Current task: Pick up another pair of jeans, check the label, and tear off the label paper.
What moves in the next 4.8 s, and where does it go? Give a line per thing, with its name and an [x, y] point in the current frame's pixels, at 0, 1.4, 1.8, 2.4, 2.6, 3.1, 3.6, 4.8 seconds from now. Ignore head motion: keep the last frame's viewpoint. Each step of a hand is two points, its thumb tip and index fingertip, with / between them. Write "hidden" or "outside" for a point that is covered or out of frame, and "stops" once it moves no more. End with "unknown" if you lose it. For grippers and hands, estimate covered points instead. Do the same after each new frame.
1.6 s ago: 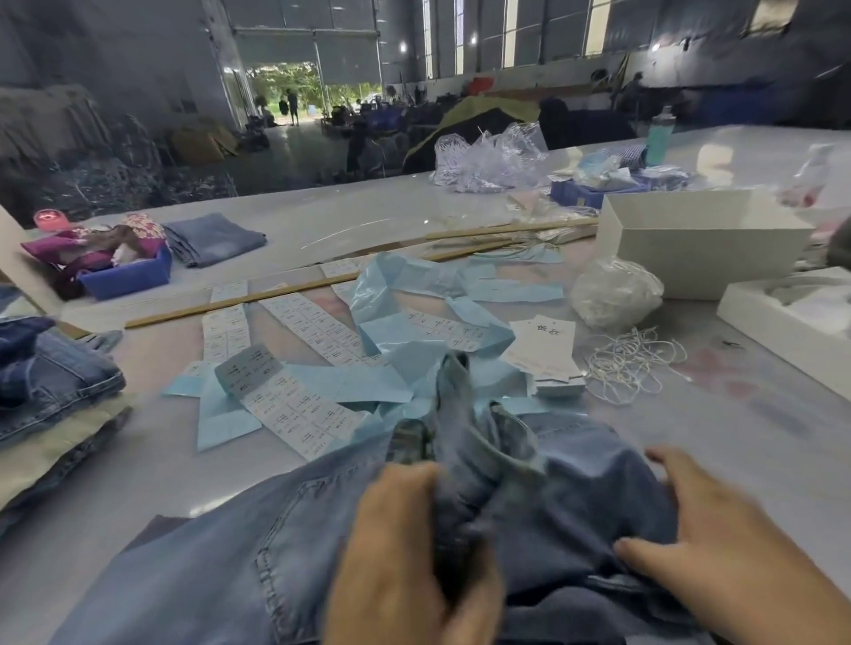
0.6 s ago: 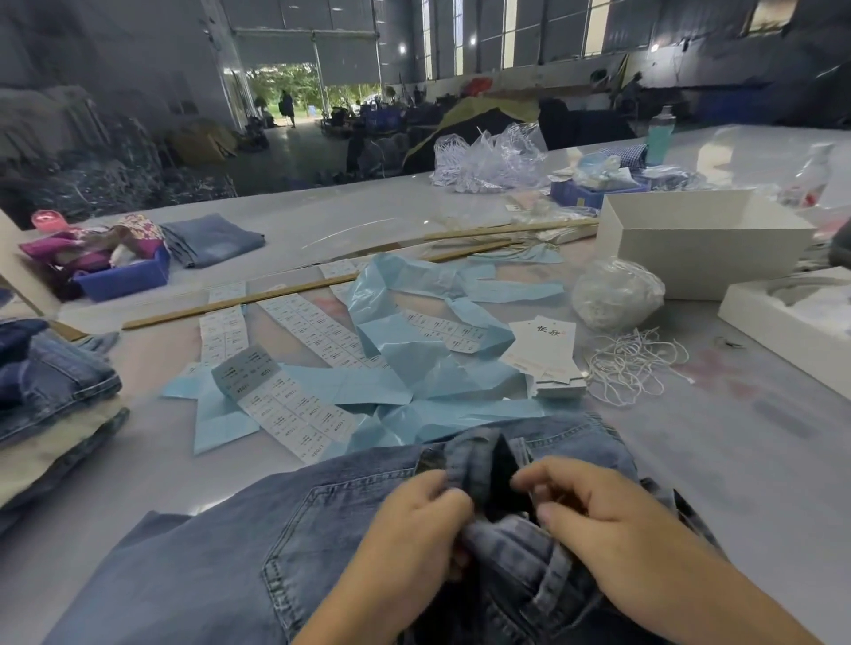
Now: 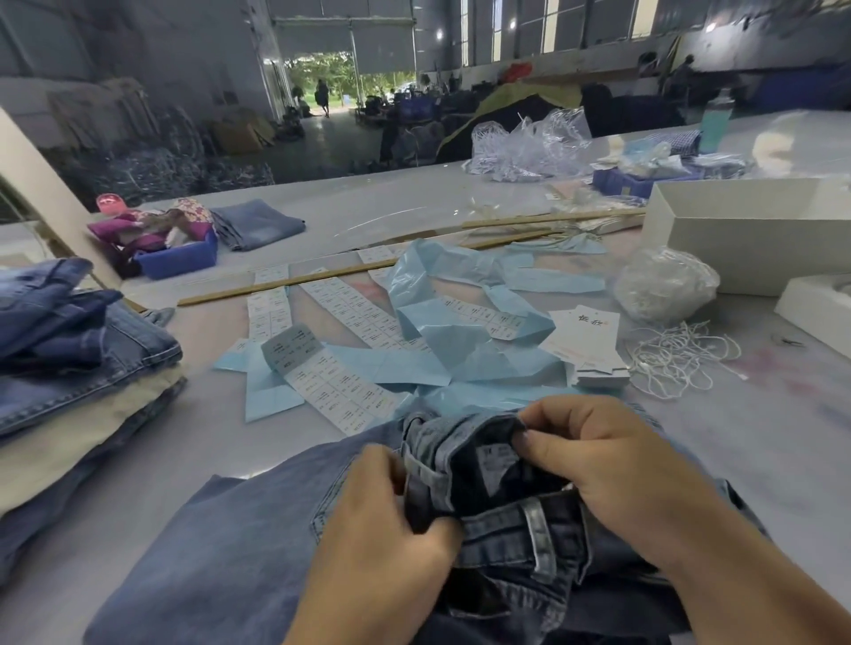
blue denim jeans: [425, 545] [425, 549] [434, 551] [434, 550] [432, 554] [437, 560] [433, 564] [432, 570]
left hand: [458, 509]/[420, 477] [489, 455]/[485, 438] [433, 474]/[437, 477] [432, 460]/[417, 488] [412, 448]/[403, 496] [417, 483]/[390, 520] [427, 464]/[429, 511] [434, 468]/[440, 485]
right hand: [500, 433]/[492, 448] [484, 438]/[482, 412] [484, 435]/[487, 412] [483, 418]/[487, 394] [477, 412]/[481, 395] [470, 453]/[465, 424] [444, 479]/[443, 430] [463, 437]/[453, 424]

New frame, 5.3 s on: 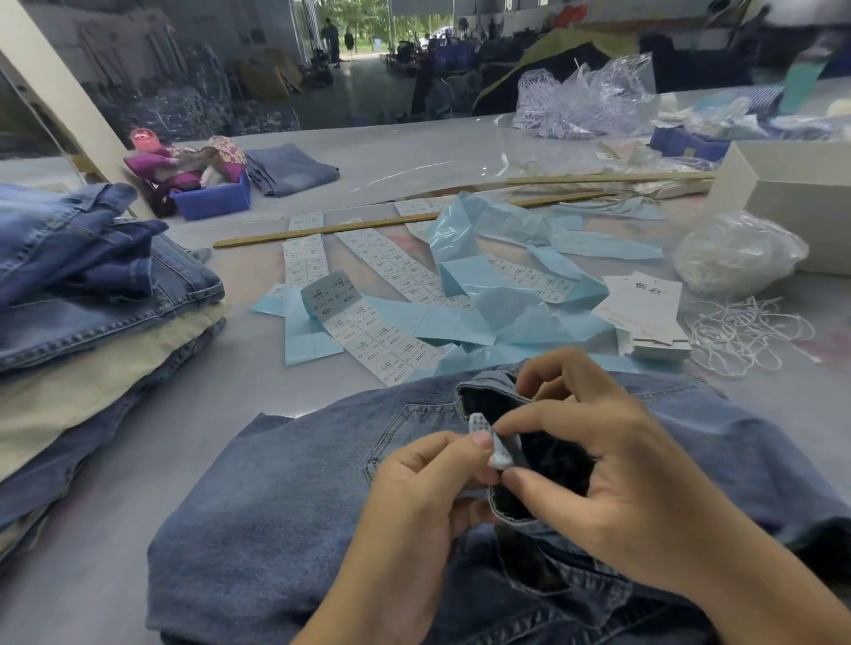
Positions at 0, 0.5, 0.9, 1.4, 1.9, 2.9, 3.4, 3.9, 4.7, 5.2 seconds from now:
blue denim jeans: [472, 525] [470, 501] [461, 481] [448, 467] stops
sticker label strip with blue backing: [370, 332] [370, 332] [370, 332] [370, 332] [374, 336] [382, 289] [389, 286] [409, 276] [411, 294] [403, 305]
left hand: [507, 452]/[504, 475] [537, 443]/[568, 453] [662, 483]/[662, 454] [374, 350]/[373, 348] [385, 365]/[358, 347] [368, 306]/[362, 285] [377, 299]/[371, 274] [353, 295]/[372, 279] [409, 308]/[409, 294] [336, 277]/[344, 275]
right hand: [498, 481]/[485, 445] [557, 434]/[563, 421] [559, 338]/[572, 337] [436, 303]/[436, 306] [421, 360]/[420, 344] [425, 271]/[433, 300] [428, 275]/[443, 266] [464, 237]/[477, 216] [422, 238]/[423, 252] [427, 308]/[419, 300]

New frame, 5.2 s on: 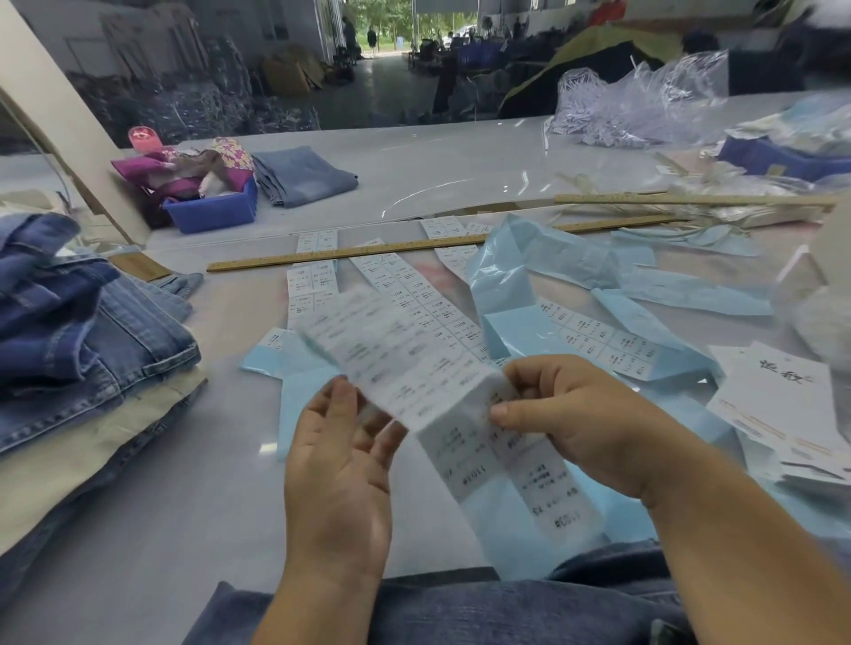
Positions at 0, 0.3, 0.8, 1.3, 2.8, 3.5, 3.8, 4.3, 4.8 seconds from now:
sticker label strip with blue backing: [445, 399] [452, 412] [432, 395] [413, 381] [411, 365] stops
small white size sticker: [556, 505] [511, 476] [462, 413] [453, 411] [464, 387] outside outside [850, 418] [819, 405]
left hand: [350, 377]/[362, 365] [419, 408]/[397, 376] [453, 412]/[429, 376] [466, 433]/[447, 387] [423, 408]/[433, 378] outside outside [777, 381]/[762, 379] [742, 408]/[734, 410]
right hand: [486, 420]/[476, 411] [468, 407]/[460, 397] [468, 434]/[442, 420] [474, 429]/[449, 348] [520, 380]/[498, 349] outside outside outside [833, 411]/[836, 417]

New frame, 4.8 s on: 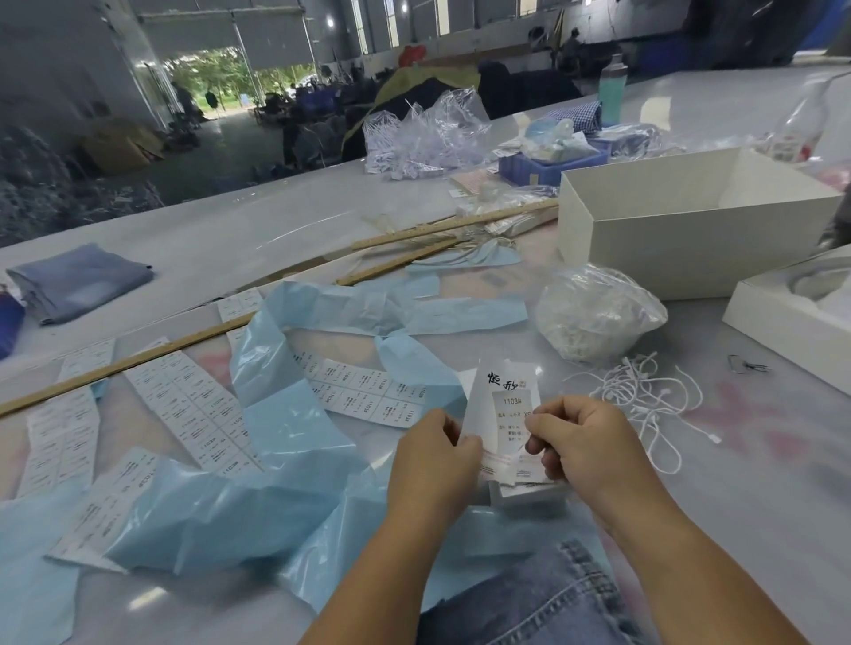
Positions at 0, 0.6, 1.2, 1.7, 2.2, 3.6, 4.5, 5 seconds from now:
small white size sticker: [515, 420] [519, 408] [520, 419] [529, 418] [523, 413] [511, 427] [490, 475] outside
white brand hang tag: [505, 416] [506, 401] [510, 418] [502, 416] [505, 423] [513, 418] [486, 449] [441, 589]
left hand: [473, 437]/[464, 443] [484, 458]/[491, 427] [509, 479]/[520, 411] [491, 475]/[494, 418] [522, 439]/[528, 425] [493, 416]/[527, 418] [482, 422]/[493, 421] [444, 558]/[447, 536]
right hand: [527, 421]/[524, 429] [536, 410]/[529, 423] [532, 407]/[524, 420] [536, 401]/[530, 415] [542, 400]/[536, 418] [524, 408]/[530, 425] [494, 482]/[485, 459] outside

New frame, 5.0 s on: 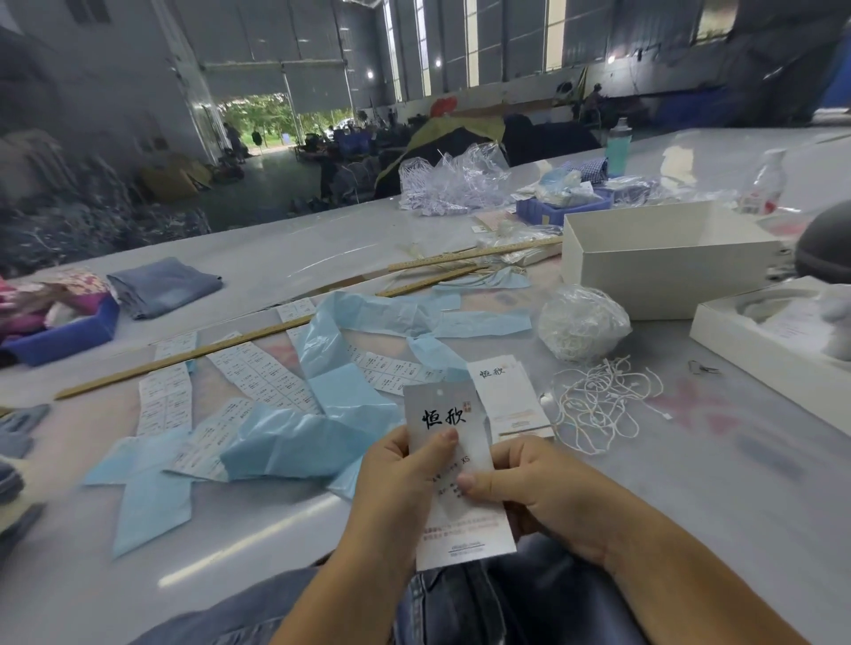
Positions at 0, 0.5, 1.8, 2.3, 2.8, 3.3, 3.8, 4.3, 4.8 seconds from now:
small white size sticker: [455, 481] [401, 554] hidden hidden hidden outside outside outside outside
white brand hang tag: [455, 475] [412, 533] [351, 581] [351, 581] [351, 581] [351, 581] outside outside outside
white tag string: hidden hidden hidden hidden [580, 398] [454, 475] outside [347, 623] [350, 640]
left hand: [459, 435]/[461, 429] [384, 463]/[389, 511] [529, 466]/[532, 466] [570, 441]/[570, 436] [564, 400]/[561, 421] [393, 458]/[406, 496] [378, 618]/[349, 586] [345, 637]/[364, 618] outside
right hand: [445, 492]/[448, 494] [399, 589]/[395, 580] [585, 475]/[574, 478] [587, 436]/[585, 440] [598, 390]/[597, 405] [473, 484]/[475, 485] outside [373, 602]/[325, 640] [333, 643]/outside

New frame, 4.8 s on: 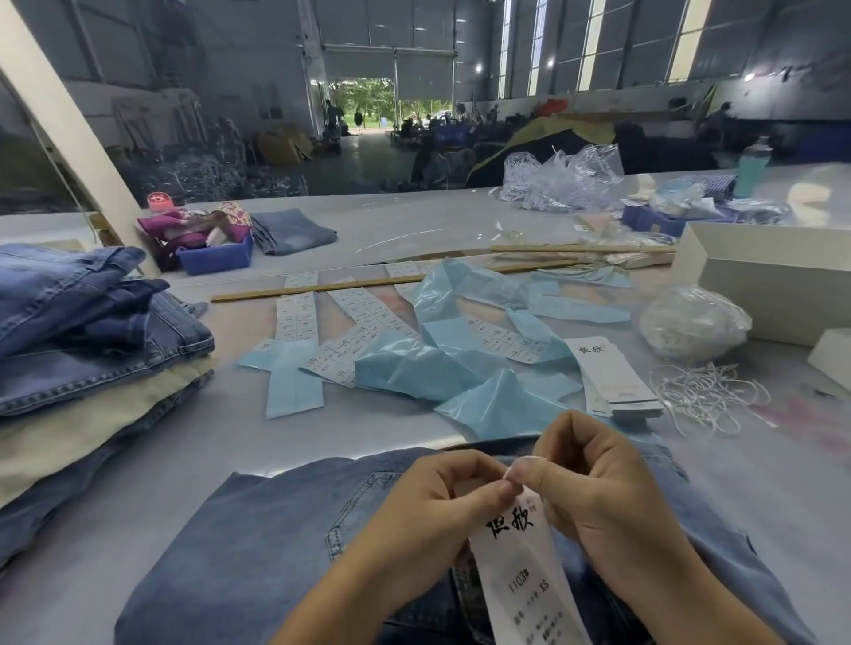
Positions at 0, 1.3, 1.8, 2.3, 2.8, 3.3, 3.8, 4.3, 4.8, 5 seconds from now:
small white size sticker: [532, 606] [525, 621] [549, 633] outside outside outside outside outside stops
white brand hang tag: [525, 579] [516, 590] [534, 597] [543, 615] [555, 619] outside outside outside outside outside
white tag string: [519, 468] [559, 494] [588, 503] [595, 518] [590, 522] [606, 562] [613, 586] [671, 630] outside outside
left hand: [524, 486]/[525, 491] [519, 497]/[528, 505] [540, 520]/[520, 488] [558, 530]/[563, 513] [525, 515]/[558, 515] [570, 577]/[553, 540] [617, 580]/[623, 577] [627, 577]/[636, 566] [625, 556]/[625, 555] [605, 522]/[611, 515]
right hand: [501, 471]/[549, 474] [510, 487]/[501, 496] [530, 497]/[531, 508] [547, 509]/[556, 493] [544, 524]/[548, 499] [547, 555]/[545, 545] [595, 605]/[618, 626] [653, 624]/outside [680, 590]/[687, 634] [651, 592]/[665, 640]

